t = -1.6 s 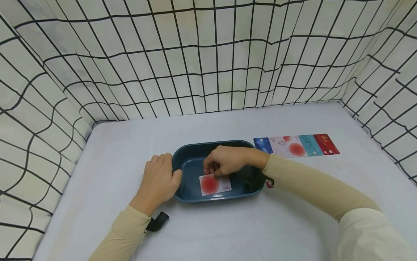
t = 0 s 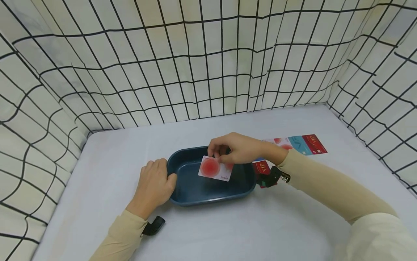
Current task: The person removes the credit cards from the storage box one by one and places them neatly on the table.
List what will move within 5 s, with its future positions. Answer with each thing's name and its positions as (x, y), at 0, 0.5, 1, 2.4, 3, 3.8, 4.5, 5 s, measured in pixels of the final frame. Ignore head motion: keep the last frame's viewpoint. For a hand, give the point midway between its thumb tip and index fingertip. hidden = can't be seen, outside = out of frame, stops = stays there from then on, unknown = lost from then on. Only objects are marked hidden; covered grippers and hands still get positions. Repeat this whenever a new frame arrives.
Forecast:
pink-white card with red circle: (216, 169) (223, 160) (234, 150) (265, 148) (275, 151) (280, 158) (281, 161) (282, 164)
right hand: (206, 160) (216, 150) (229, 140) (260, 138) (269, 141) (277, 151) (278, 154) (278, 157)

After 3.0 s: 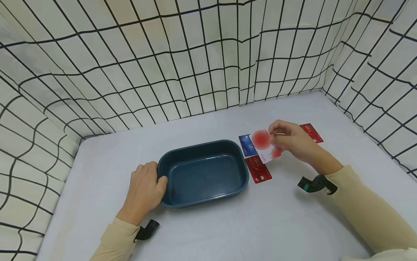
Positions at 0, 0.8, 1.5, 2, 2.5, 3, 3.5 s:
pink-white card with red circle: (266, 146) (273, 152) (275, 155) (276, 158) (275, 162) (275, 164) hidden
right hand: (260, 136) (269, 145) (271, 148) (271, 151) (271, 155) (271, 157) unknown

